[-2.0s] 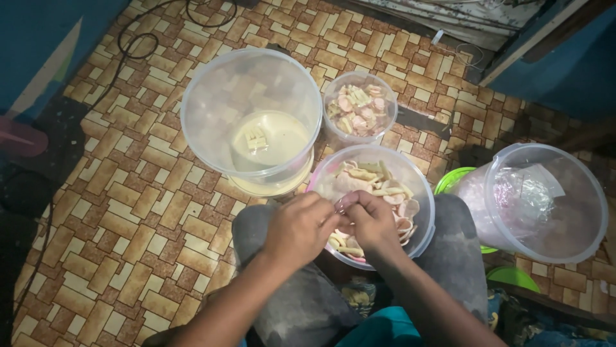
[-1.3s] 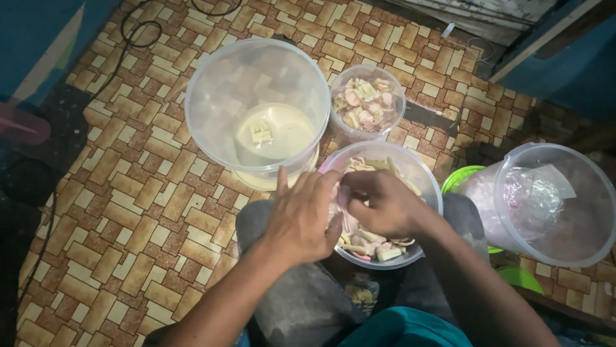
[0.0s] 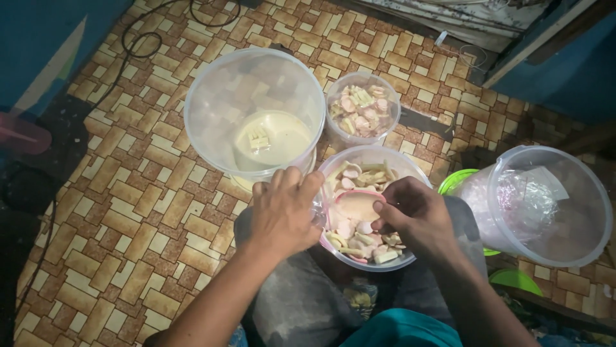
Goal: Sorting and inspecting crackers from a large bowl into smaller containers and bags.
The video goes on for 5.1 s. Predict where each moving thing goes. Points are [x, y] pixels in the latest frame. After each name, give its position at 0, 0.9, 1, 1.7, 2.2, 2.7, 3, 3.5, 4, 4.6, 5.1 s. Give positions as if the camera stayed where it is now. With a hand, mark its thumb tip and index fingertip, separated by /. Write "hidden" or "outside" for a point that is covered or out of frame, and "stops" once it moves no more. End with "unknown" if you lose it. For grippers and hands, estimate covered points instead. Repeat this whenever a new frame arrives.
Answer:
small clear plastic bag: [321, 207] [330, 212] [330, 210] [314, 170] [315, 170] [318, 180] [326, 187] [333, 199] [335, 202] [338, 196] [336, 193]
round pink-edged cracker: hidden hidden hidden [303, 187] [301, 187] [303, 193] [306, 198] [313, 206] [313, 210] [317, 203] [318, 203]
round pale cracker: hidden hidden hidden hidden hidden [379, 223] [384, 214] [385, 189] [382, 192] [348, 195] [342, 194]
left hand: [314, 214]/[318, 178] [330, 216]/[318, 192] [329, 218]/[318, 192] [304, 196]/[307, 172] [302, 185]/[307, 169] [301, 193]/[308, 173] [306, 201]/[315, 176] [310, 209]/[323, 186] [310, 211]/[326, 190] [316, 208]/[334, 183] [335, 216]/[333, 175]
right hand: [375, 206]/[382, 201] [333, 207]/[329, 202] [328, 218]/[319, 211] [376, 208]/[367, 202] [374, 250]/[367, 237] [384, 232]/[380, 209] [398, 218]/[391, 196] [394, 197]/[396, 176] [391, 198]/[392, 177] [366, 196]/[373, 187] [353, 200]/[365, 185]

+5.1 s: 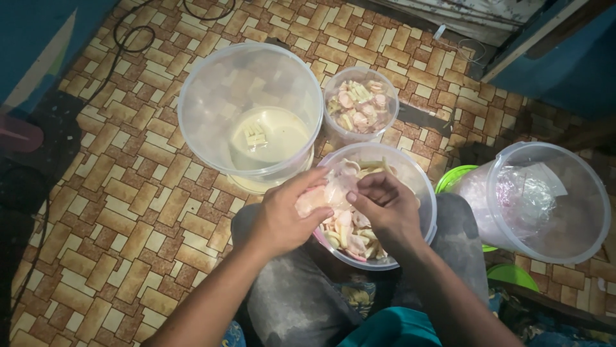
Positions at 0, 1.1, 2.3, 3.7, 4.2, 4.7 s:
small clear plastic bag: [331, 192] [339, 215] [325, 199] [339, 221] stops
round pink-edged cracker: [313, 202] [334, 231] [314, 215] [323, 240] [321, 240] [326, 243]
round pink-edged cracker: hidden hidden [393, 183] [361, 208] [369, 206] [358, 210]
left hand: [331, 215]/[328, 173] [341, 204]/[346, 197] [324, 203]/[324, 184] [335, 215]/[340, 211] [333, 220]/[336, 216] [337, 210]/[343, 210]
right hand: [349, 199]/[361, 183] [356, 220]/[350, 222] [415, 183]/[407, 175] [378, 202]/[372, 191] [389, 198]/[383, 189] [372, 203]/[364, 190]

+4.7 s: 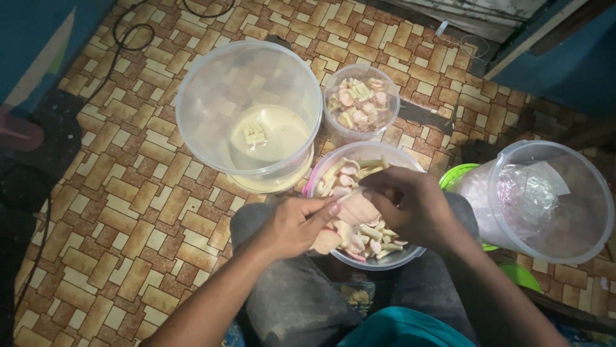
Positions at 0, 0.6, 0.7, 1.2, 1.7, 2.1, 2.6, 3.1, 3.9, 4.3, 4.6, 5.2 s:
small clear plastic bag: [339, 222] [329, 224] [328, 222] [326, 224] [326, 228] [326, 227] [325, 223] [305, 201] [301, 194] [304, 197] [303, 190] [309, 195]
round pink-edged cracker: [324, 241] [321, 239] [320, 238] [318, 242] [318, 245] [319, 245] [321, 238] [306, 218] [303, 207] [312, 209] [310, 205] [313, 209]
round pink-edged cracker: [357, 208] [338, 210] [339, 209] [337, 210] [335, 218] hidden hidden hidden hidden hidden hidden hidden
left hand: [336, 207]/[341, 208] [327, 196]/[343, 193] [324, 195]/[344, 189] [323, 200]/[343, 186] [320, 196]/[349, 190] [326, 203]/[351, 203] [316, 191]/[346, 186] [314, 191]/[306, 175] [284, 164]/[300, 171] [293, 177]/[297, 171] [307, 190]/[300, 170] [316, 206]/[308, 180]
right hand: [370, 200]/[362, 188] [342, 222]/[345, 198] [343, 227]/[343, 196] [348, 217]/[346, 201] [344, 225]/[340, 207] [346, 225]/[340, 226] [366, 216]/[354, 204] [403, 209]/[402, 199] [375, 240]/[374, 226] [384, 236]/[383, 224] [389, 232]/[387, 223] [380, 222]/[383, 217]

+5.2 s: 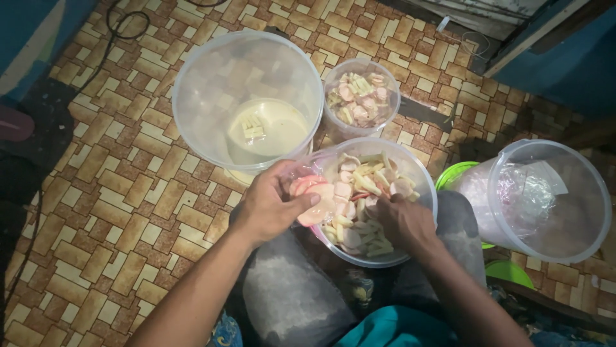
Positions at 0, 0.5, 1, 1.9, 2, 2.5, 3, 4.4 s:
small clear plastic bag: [313, 189] [321, 192] [333, 196] [341, 196] [343, 195] [352, 193] [340, 207] [323, 190]
round pink-edged cracker: [317, 203] [319, 209] [326, 206] [339, 201] [338, 200] [349, 200] [334, 218] hidden
small pale pink cracker: hidden [385, 209] [348, 191] hidden hidden hidden hidden hidden
left hand: [320, 200]/[311, 174] [320, 209]/[300, 175] [327, 219]/[325, 183] [314, 177]/[318, 187] [311, 173]/[315, 188] [340, 213]/[329, 178] [350, 235]/[346, 179] [309, 209]/[321, 163]
right hand: [382, 217]/[385, 212] [401, 213]/[394, 201] [366, 214]/[368, 181] [385, 181]/[370, 191] [385, 181]/[370, 187] [401, 175]/[382, 187] [378, 188]/[360, 204] [374, 209]/[370, 185]

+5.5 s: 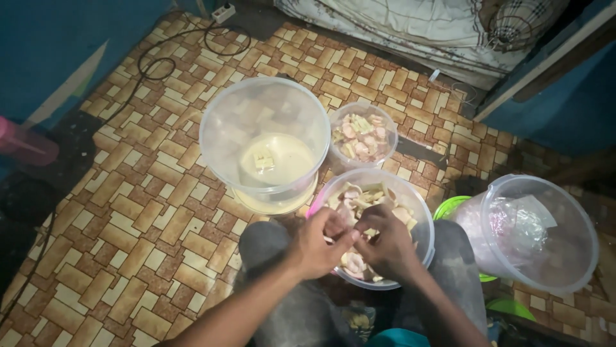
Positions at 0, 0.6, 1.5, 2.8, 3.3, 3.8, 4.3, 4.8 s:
small clear plastic bag: [349, 236] [346, 240] [342, 246] [320, 223] [314, 214] [316, 220] [319, 225] [326, 243]
short yellow stick cracker: hidden hidden hidden [315, 224] [306, 216] [312, 221] [311, 230] [316, 242]
long yellow stick cracker: hidden hidden hidden hidden hidden hidden [359, 215] [334, 237]
left hand: [352, 238]/[340, 224] [343, 232]/[344, 235] [338, 244]/[337, 237] [305, 219]/[313, 220] [292, 212]/[302, 207] [297, 215]/[304, 213] [296, 216]/[309, 225] [299, 223]/[314, 235]
right hand: [352, 233]/[357, 234] [348, 240]/[358, 237] [352, 246]/[352, 240] [370, 205]/[363, 194] [352, 200]/[349, 195] [358, 207]/[354, 202] [368, 219]/[360, 208] [351, 239]/[348, 233]

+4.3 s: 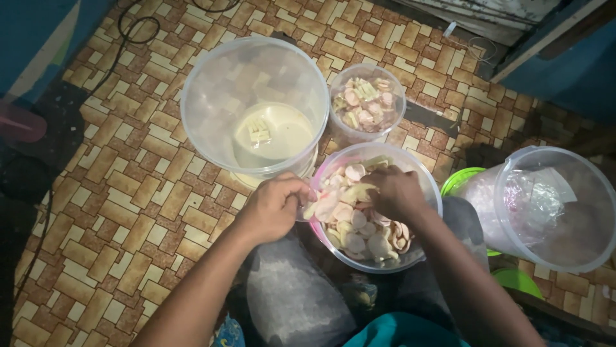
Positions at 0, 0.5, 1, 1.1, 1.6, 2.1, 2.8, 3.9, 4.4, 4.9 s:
small clear plastic bag: [319, 204] [326, 223] [327, 231] [327, 231] [340, 233] [346, 236] [346, 238] [346, 234] [350, 230] [350, 238]
short yellow stick cracker: [310, 210] [315, 222] [320, 230] [318, 231] [333, 231] hidden hidden hidden hidden hidden
long yellow stick cracker: [361, 191] [335, 218] [330, 221] [334, 217] [363, 208] [355, 219] [347, 230] [346, 224] [349, 220] [344, 229]
left hand: [293, 196]/[308, 205] [297, 203]/[313, 215] [306, 204]/[317, 220] [307, 205]/[320, 218] [328, 220]/[331, 195] [333, 227]/[339, 200] [335, 228]/[341, 208] [341, 218]/[349, 209] [345, 230]/[348, 218] [340, 236]/[345, 228]
right hand: [371, 194]/[362, 184] [353, 219]/[349, 213] [339, 221]/[337, 214] [341, 221]/[339, 210] [378, 214]/[379, 203] [382, 216]/[373, 216] [372, 229]/[363, 232] [366, 225]/[358, 218] [366, 227]/[361, 218] [361, 229]/[364, 218]

